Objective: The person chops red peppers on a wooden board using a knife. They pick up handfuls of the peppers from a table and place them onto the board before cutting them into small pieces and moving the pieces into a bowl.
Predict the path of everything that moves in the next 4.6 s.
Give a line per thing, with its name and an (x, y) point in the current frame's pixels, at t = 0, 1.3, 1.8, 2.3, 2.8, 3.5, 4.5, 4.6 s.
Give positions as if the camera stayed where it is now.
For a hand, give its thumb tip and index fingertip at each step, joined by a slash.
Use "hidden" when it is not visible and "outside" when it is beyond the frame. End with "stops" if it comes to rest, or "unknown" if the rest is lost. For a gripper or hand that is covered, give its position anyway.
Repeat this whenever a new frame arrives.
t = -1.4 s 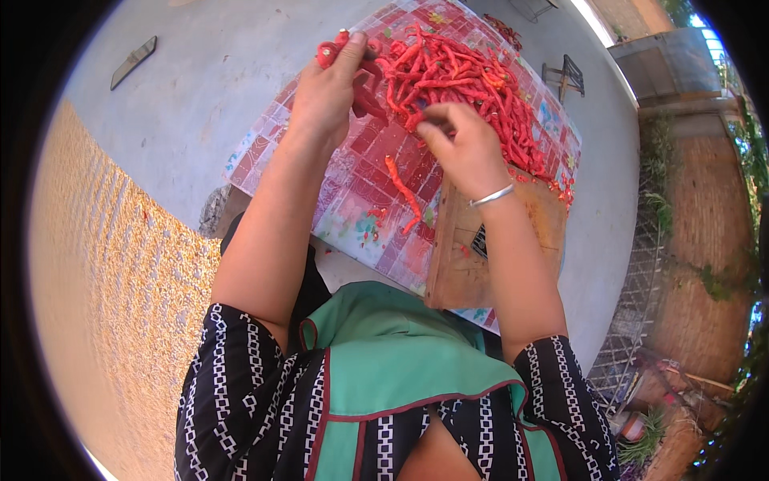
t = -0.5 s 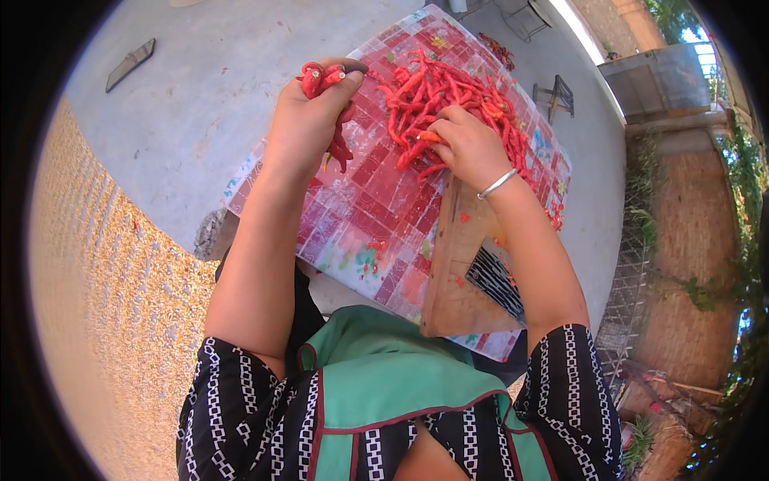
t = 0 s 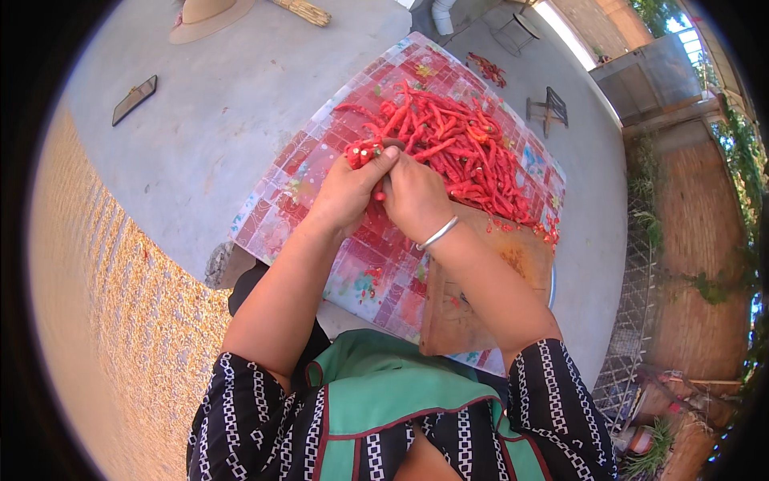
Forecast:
bunch of red chili peppers: (370, 166) (401, 195) (400, 191) (408, 195) (407, 201) (366, 171) (291, 154) (291, 154)
left hand: (391, 154)/(402, 155) (413, 162)/(423, 161) (424, 176)/(423, 165) (434, 190)/(426, 157) (425, 171)/(433, 160) (364, 129)/(374, 140) (290, 118)/(295, 121) (288, 117)/(294, 121)
right hand: (380, 173)/(381, 157) (442, 196)/(428, 167) (436, 184)/(436, 171) (437, 163)/(438, 151) (462, 137)/(464, 128) (445, 200)/(446, 183) (377, 120)/(361, 118) (378, 120)/(362, 118)

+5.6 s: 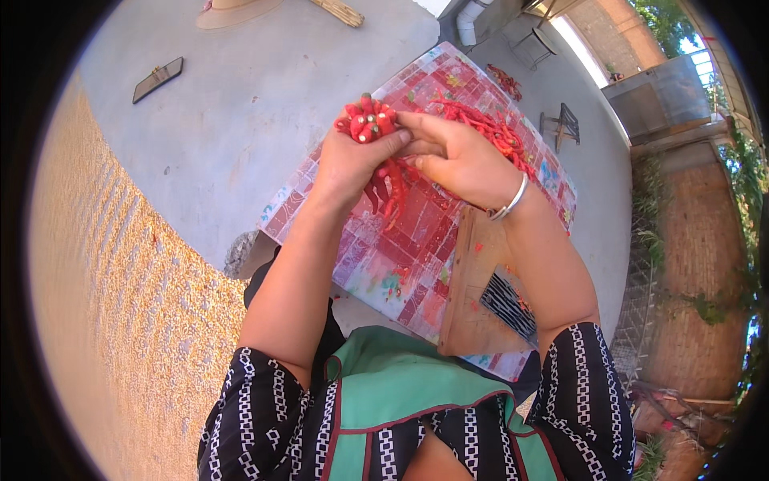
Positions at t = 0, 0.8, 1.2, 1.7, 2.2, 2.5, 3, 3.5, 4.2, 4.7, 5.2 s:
bunch of red chili peppers: (375, 147) (349, 145) (395, 158) (379, 165) (423, 180) (429, 188) (337, 139) (352, 151) (337, 136) (406, 144) (463, 199)
left hand: (405, 132)/(391, 116) (370, 125)/(368, 119) (418, 140)/(417, 128) (395, 135)/(394, 121) (435, 151)/(442, 147) (445, 162)/(454, 145) (336, 109)/(343, 105) (360, 121)/(361, 119) (347, 109)/(346, 103) (421, 134)/(418, 118) (486, 204)/(478, 160)
right hand: (419, 156)/(391, 114) (420, 166)/(417, 146) (428, 157)/(427, 140) (427, 123)/(436, 109) (514, 160)/(525, 146) (514, 183)/(521, 162) (418, 116)/(417, 104) (409, 117)/(415, 115) (445, 112)/(439, 102) (424, 139)/(424, 120) (497, 209)/(498, 166)

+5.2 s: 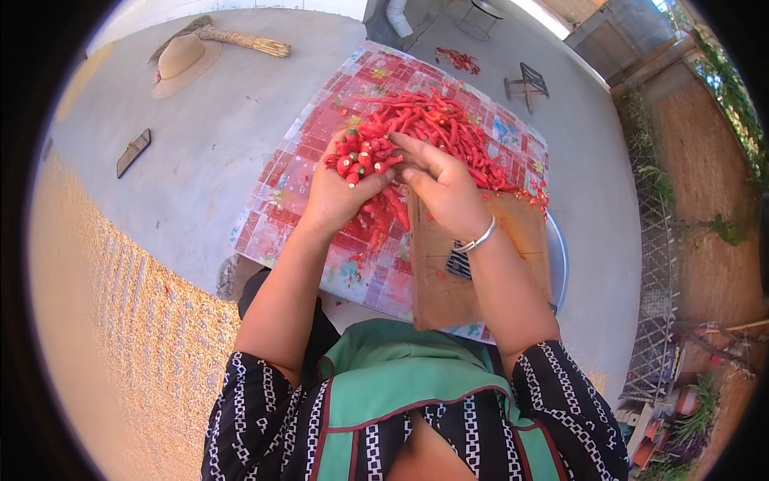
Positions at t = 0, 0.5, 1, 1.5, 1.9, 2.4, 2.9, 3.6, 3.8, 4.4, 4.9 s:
bunch of red chili peppers: (370, 174) (369, 220) (463, 262) (483, 253) (493, 253) (495, 257) (500, 261) (498, 263) (498, 259) (496, 262) (492, 264)
cleaver with striped blade: (461, 262) (476, 261) (514, 207) (514, 207) (497, 203) (537, 219) (514, 236) (509, 225) (518, 219) (515, 226) (499, 222)
left hand: (392, 171)/(374, 135) (390, 213)/(391, 186) (490, 249)/(484, 232) (492, 257)/(496, 242) (494, 262)/(496, 250) (501, 263)/(500, 255) (504, 263)/(503, 257) (503, 264)/(504, 256) (501, 265)/(502, 256) (500, 266)/(502, 258) (495, 275)/(501, 254)
right hand: (404, 172)/(393, 133) (513, 301)/(516, 280) (510, 226)/(504, 211) (499, 228)/(492, 221) (539, 230)/(535, 209) (552, 271)/(558, 261) (543, 292)/(546, 281) (530, 274)/(535, 266) (543, 279)/(547, 270) (544, 285)/(547, 275) (521, 274)/(524, 268)

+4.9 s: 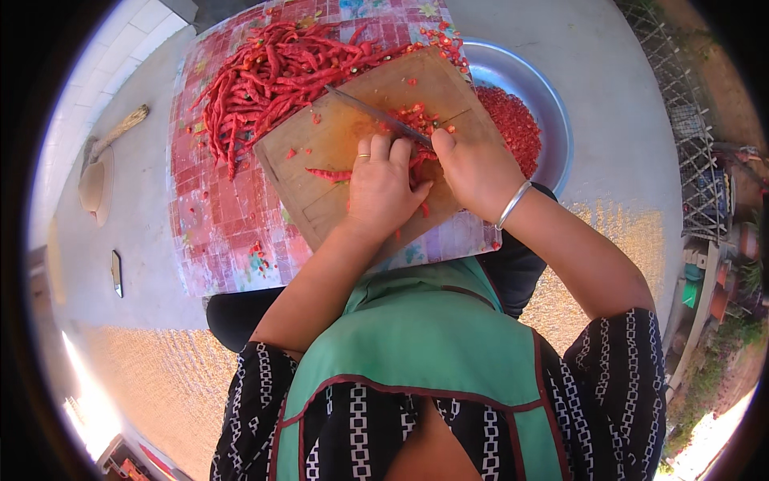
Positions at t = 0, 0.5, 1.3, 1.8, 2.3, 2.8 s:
bunch of red chili peppers: (406, 166) (397, 164) (400, 162) (400, 162) (399, 170) (390, 168)
left hand: (419, 176)/(410, 149) (408, 175)/(403, 159) (409, 173)/(403, 163) (408, 173)/(404, 159) (408, 178)/(403, 159) (402, 180)/(395, 171)
right hand: (449, 162)/(451, 151) (443, 160)/(445, 150) (464, 170)/(463, 149) (457, 162)/(456, 151) (437, 170)/(437, 162) (443, 162)/(444, 153)

